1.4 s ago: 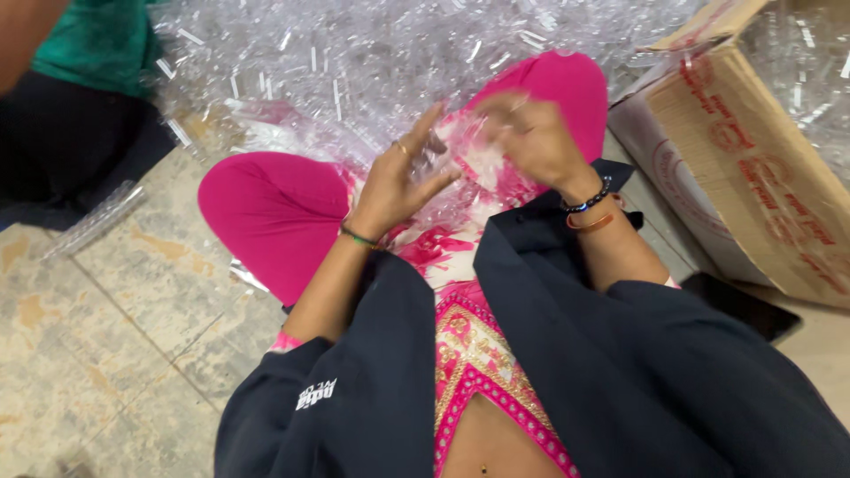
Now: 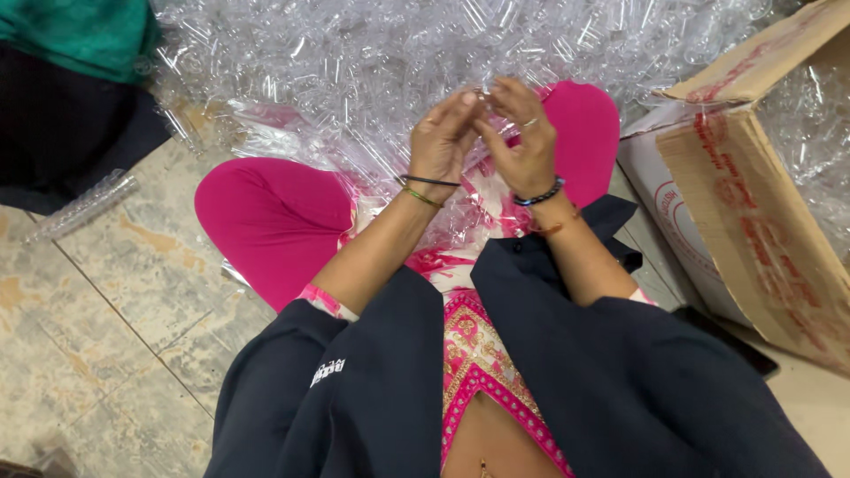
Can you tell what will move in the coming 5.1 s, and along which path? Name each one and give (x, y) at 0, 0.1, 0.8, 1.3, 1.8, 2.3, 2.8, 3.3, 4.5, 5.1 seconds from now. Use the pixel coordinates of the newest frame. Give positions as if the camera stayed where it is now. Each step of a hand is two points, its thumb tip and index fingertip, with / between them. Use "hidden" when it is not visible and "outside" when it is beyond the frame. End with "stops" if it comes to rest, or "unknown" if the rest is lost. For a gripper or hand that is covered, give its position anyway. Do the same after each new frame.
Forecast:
long clear plastic tube sleeve: (462, 139) (456, 144) (482, 138) (478, 155) (487, 159) (464, 150) (481, 152) (471, 146) (434, 163) (439, 210)
small clear plastic piece: (483, 96) (471, 103) (561, 102) (529, 136) hidden hidden hidden hidden hidden hidden
small clear plastic piece: hidden hidden hidden hidden (540, 66) (480, 112) (589, 122) (522, 126) hidden hidden
left hand: (464, 104)/(470, 94) (451, 110)/(455, 101) (463, 175)/(453, 136) (454, 182)/(456, 143) (466, 184)/(464, 141) (463, 120)/(472, 99) (452, 178)/(440, 136) (446, 173)/(429, 140) (434, 168)/(424, 145) (401, 237)/(386, 200)
right hand: (478, 124)/(496, 89) (468, 129)/(485, 95) (554, 112)/(569, 81) (528, 133)/(521, 128) (529, 74)/(547, 43) (484, 143)/(493, 113) (570, 132)/(589, 112) (515, 134)/(519, 102) (455, 176)/(457, 136) (493, 213)/(494, 185)

